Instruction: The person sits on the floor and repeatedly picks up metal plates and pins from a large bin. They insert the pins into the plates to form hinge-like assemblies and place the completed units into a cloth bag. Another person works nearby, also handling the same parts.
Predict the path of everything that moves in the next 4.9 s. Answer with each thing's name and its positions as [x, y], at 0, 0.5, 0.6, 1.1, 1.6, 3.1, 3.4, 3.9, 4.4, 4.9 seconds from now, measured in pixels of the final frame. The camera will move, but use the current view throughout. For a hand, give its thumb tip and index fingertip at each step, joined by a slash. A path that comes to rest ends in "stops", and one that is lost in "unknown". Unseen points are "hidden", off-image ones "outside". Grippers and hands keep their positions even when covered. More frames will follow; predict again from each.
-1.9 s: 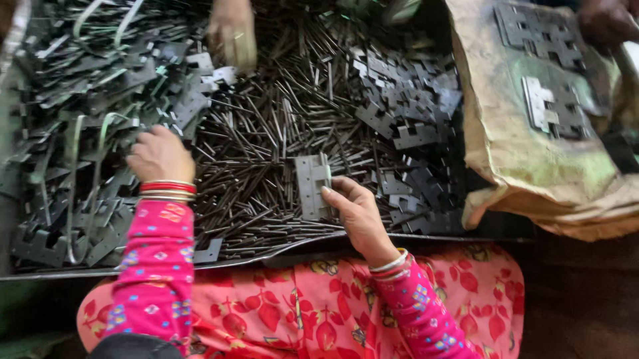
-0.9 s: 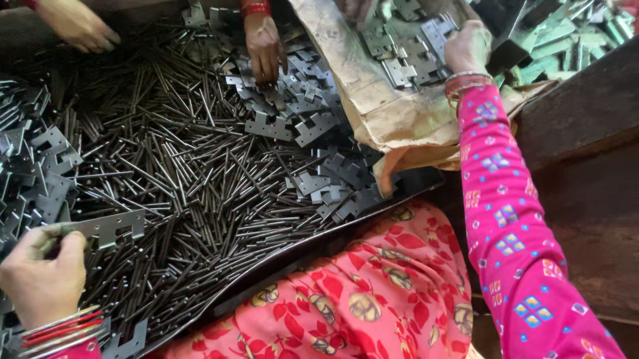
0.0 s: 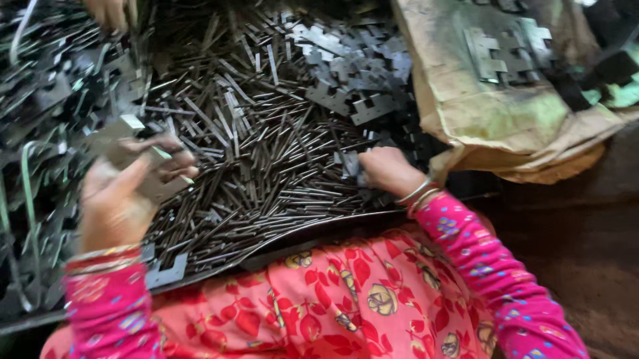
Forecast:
large notched hinge plate: [140, 160] [231, 172] [232, 169] [228, 189] [249, 196] [465, 60] stops
small notched hinge plate: [349, 165] [356, 169] [354, 171] [301, 156] [255, 197] [470, 59] stops
large notched hinge plate: hidden hidden hidden hidden hidden [164, 183] [201, 180] [242, 177] [205, 173] [230, 195]
small notched hinge plate: hidden hidden hidden hidden hidden [377, 181] [359, 170] [358, 158] [335, 161] [239, 196]
steel hinge pin: hidden hidden hidden hidden hidden hidden hidden hidden [215, 164] [228, 210]
left hand: [153, 159]/[155, 146] [223, 179]/[217, 176] [230, 179]/[225, 175] [228, 169]/[247, 163] [235, 172]/[264, 169] [142, 163]/[137, 149] [91, 176]/[107, 157] [239, 191]/[227, 187] [207, 155]/[227, 161] [206, 165]/[247, 164]
right hand: [369, 174]/[371, 167] [363, 187]/[371, 171] [358, 179]/[368, 169] [310, 170]/[309, 146] [280, 199]/[277, 182] [467, 92]/[495, 79] [359, 178]/[365, 164] [373, 157]/[370, 153] [343, 166]/[342, 153] [259, 216]/[262, 192]

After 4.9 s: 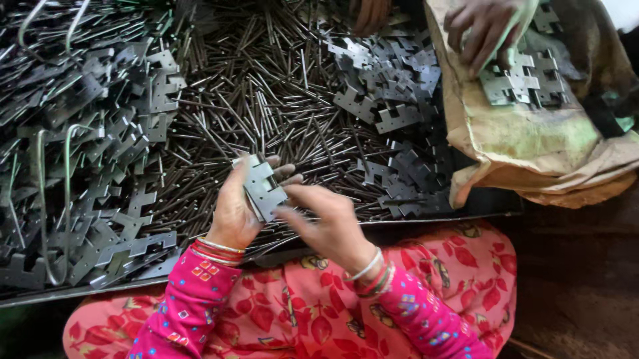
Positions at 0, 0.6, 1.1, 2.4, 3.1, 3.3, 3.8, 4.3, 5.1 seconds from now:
large notched hinge plate: [256, 187] [307, 184] [305, 185] [596, 66] [596, 66] [596, 66] [596, 66] hidden hidden
small notched hinge plate: [266, 188] [308, 186] [306, 187] [599, 67] [599, 67] [599, 67] [599, 67] hidden hidden
steel hinge pin: [253, 201] [318, 168] [314, 172] hidden hidden hidden hidden hidden hidden
large notched hinge plate: hidden hidden [189, 143] [211, 177] [229, 189] [296, 175] [251, 144] [269, 166] [313, 177]
small notched hinge plate: hidden hidden hidden [392, 170] [378, 171] [381, 172] [370, 157] [286, 178] [315, 180]
large notched hinge plate: hidden hidden hidden hidden [235, 148] [216, 168] [216, 168] [216, 168] [205, 156]
left hand: [237, 156]/[276, 159] [164, 139]/[143, 127] [196, 166]/[189, 171] [192, 164]/[196, 152] [221, 162]/[237, 170] [301, 189]/[295, 184] [273, 157]/[276, 156] [266, 150]/[288, 147] [221, 189]/[227, 168]
right hand: [282, 210]/[288, 187] [315, 197]/[313, 185] [312, 199]/[311, 188] [602, 68]/outside [391, 182]/[395, 165] [391, 179]/[394, 161] [377, 162]/[385, 156] [300, 173]/[307, 163] [322, 186]/[318, 177]

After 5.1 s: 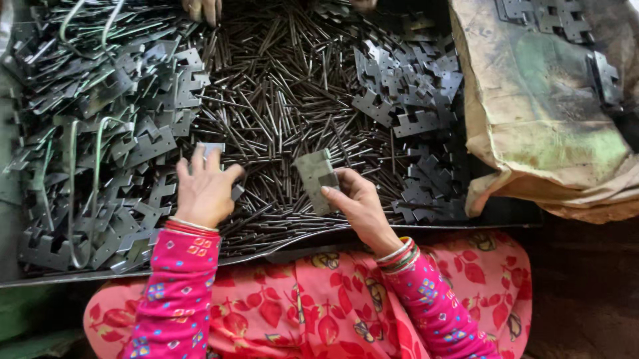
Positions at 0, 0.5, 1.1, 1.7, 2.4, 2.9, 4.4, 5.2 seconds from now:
large notched hinge plate: [318, 181] [387, 138] [568, 94] [568, 94] [568, 94] [568, 94] [568, 94] hidden
small notched hinge plate: [319, 183] [388, 140] [570, 96] [570, 96] [570, 96] [570, 96] [570, 96] hidden
large notched hinge plate: [212, 160] [223, 164] [217, 162] [223, 177] [264, 173] [266, 206] [298, 185] [560, 91]
small notched hinge plate: [374, 108] [374, 108] [374, 108] [370, 106] [353, 175] [350, 176] [302, 186] [561, 93]
large notched hinge plate: hidden hidden hidden hidden [204, 171] [204, 171] hidden [182, 138]
left hand: [228, 191]/[233, 171] [234, 214]/[238, 179] [236, 199]/[226, 174] [210, 147]/[204, 151] [267, 179]/[264, 176] [250, 213]/[250, 210] [249, 174]/[238, 165] [143, 144]/[151, 145]
right hand: [326, 189]/[322, 180] [400, 163]/[403, 152] [544, 112]/[571, 103] [378, 123]/[380, 111] [362, 179]/[360, 171] [358, 183]/[355, 175] [309, 194]/[305, 189] [559, 90]/[575, 87]

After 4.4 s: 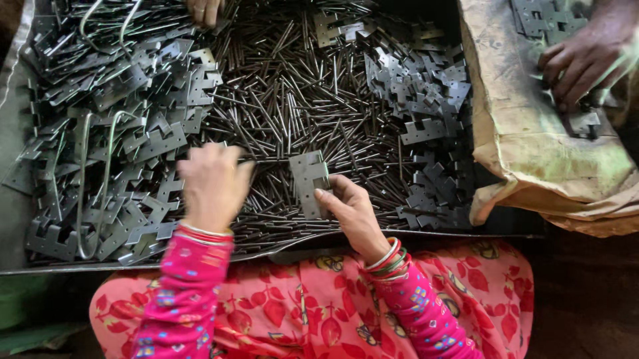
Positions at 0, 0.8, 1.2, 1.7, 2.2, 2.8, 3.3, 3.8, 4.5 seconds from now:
large notched hinge plate: [310, 184] [575, 102] [586, 116] [586, 116] [586, 116] [586, 116] hidden hidden hidden
small notched hinge plate: [313, 185] [577, 104] [592, 118] [592, 118] [592, 118] [592, 118] hidden hidden hidden
large notched hinge plate: hidden [195, 133] [226, 141] [214, 147] [288, 150] [263, 144] [283, 161] [267, 178] [306, 194]
small notched hinge plate: [423, 132] [423, 132] [423, 132] [410, 129] [364, 174] [369, 165] [371, 167] [365, 165] [309, 195]
left hand: [259, 172]/[248, 162] [157, 137]/[164, 139] [206, 158]/[211, 137] [212, 169]/[220, 135] [269, 155]/[268, 153] [259, 154]/[253, 147] [282, 167]/[277, 163] [279, 171]/[289, 161] [298, 163]/[311, 160]
right hand: [318, 193]/[314, 188] [574, 101]/[590, 99] [475, 136]/[483, 131] [414, 139]/[415, 132] [362, 186]/[372, 176] [368, 172]/[375, 164] [373, 171]/[378, 163] [367, 162]/[369, 147] [316, 203]/[311, 188]

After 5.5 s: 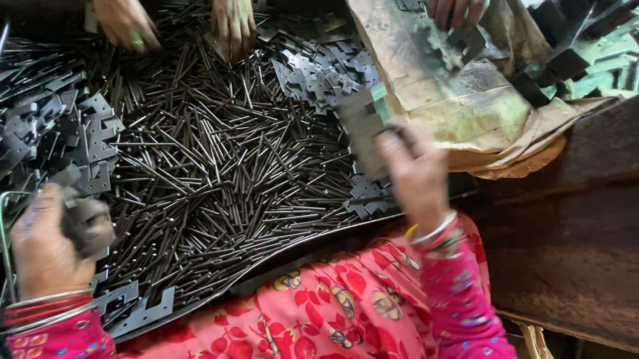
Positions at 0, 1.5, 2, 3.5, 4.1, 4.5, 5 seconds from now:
large notched hinge plate: [364, 130] [450, 79] [450, 79] [450, 79] [450, 79] [450, 79] hidden
small notched hinge plate: [367, 132] [456, 78] [456, 78] [456, 78] [456, 78] [456, 78] hidden
large notched hinge plate: [78, 211] [173, 198] [175, 216] [218, 216] [244, 201] [481, 39] [470, 50]
small notched hinge plate: hidden [336, 157] [266, 213] [223, 216] [247, 203] [484, 41] [473, 51]
large notched hinge plate: hidden hidden hidden hidden hidden [79, 209] [116, 220]
left hand: [53, 193]/[74, 191] [190, 214]/[195, 211] [177, 199]/[192, 193] [196, 198]/[221, 192] [108, 246]/[82, 255] [68, 215]/[65, 199] [120, 201]/[150, 203]
right hand: [387, 141]/[388, 129] [331, 162]/[336, 154] [289, 199]/[291, 182] [229, 225]/[222, 213] [257, 209]/[255, 197] [484, 55]/[496, 44] [427, 76]/[434, 67]

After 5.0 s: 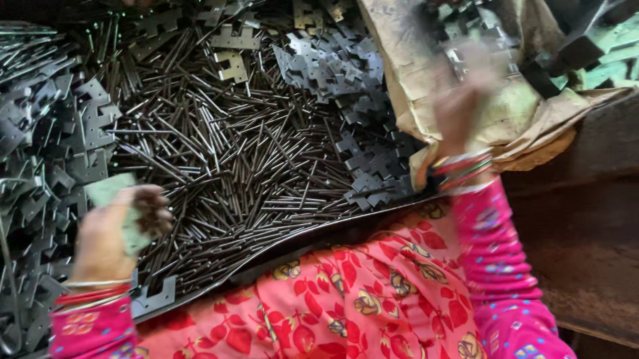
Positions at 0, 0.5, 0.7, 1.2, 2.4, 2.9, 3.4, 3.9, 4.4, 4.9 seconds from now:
large notched hinge plate: [485, 43] [473, 54] [473, 54] [473, 54] [473, 54] [473, 54] [473, 54] [473, 54] hidden hidden
small notched hinge plate: [487, 44] [475, 55] [475, 55] [475, 55] [475, 55] [475, 55] [475, 55] [475, 55] hidden hidden
large notched hinge plate: [120, 209] [210, 229] [213, 230] [155, 219] [397, 64] [418, 66] [418, 66] [418, 66] [418, 66] hidden
small notched hinge plate: hidden [346, 145] [338, 149] [257, 161] [401, 64] [423, 66] [423, 66] [423, 66] [423, 66] hidden
large notched hinge plate: [153, 297] hidden hidden hidden [144, 307] [163, 290] [136, 254] [91, 247] [231, 204] [243, 207]
small notched hinge plate: hidden hidden hidden hidden hidden hidden [345, 116] [325, 114] [288, 180] [289, 171]
left hand: [124, 191]/[154, 194] [218, 249]/[205, 237] [216, 245]/[210, 234] [173, 198]/[198, 194] [158, 290]/[143, 267] [171, 297]/[158, 283] [123, 270]/[137, 246] [43, 221]/[71, 216] [243, 217]/[239, 215] [244, 219]/[240, 209]
right hand: [439, 69]/[446, 60] [353, 143]/[363, 138] [345, 146]/[352, 147] [290, 164]/[288, 150] [414, 78]/[424, 61] [401, 100]/[411, 90] [350, 124]/[350, 120] [341, 111]/[340, 109] [290, 186]/[293, 175] [295, 182]/[303, 176]

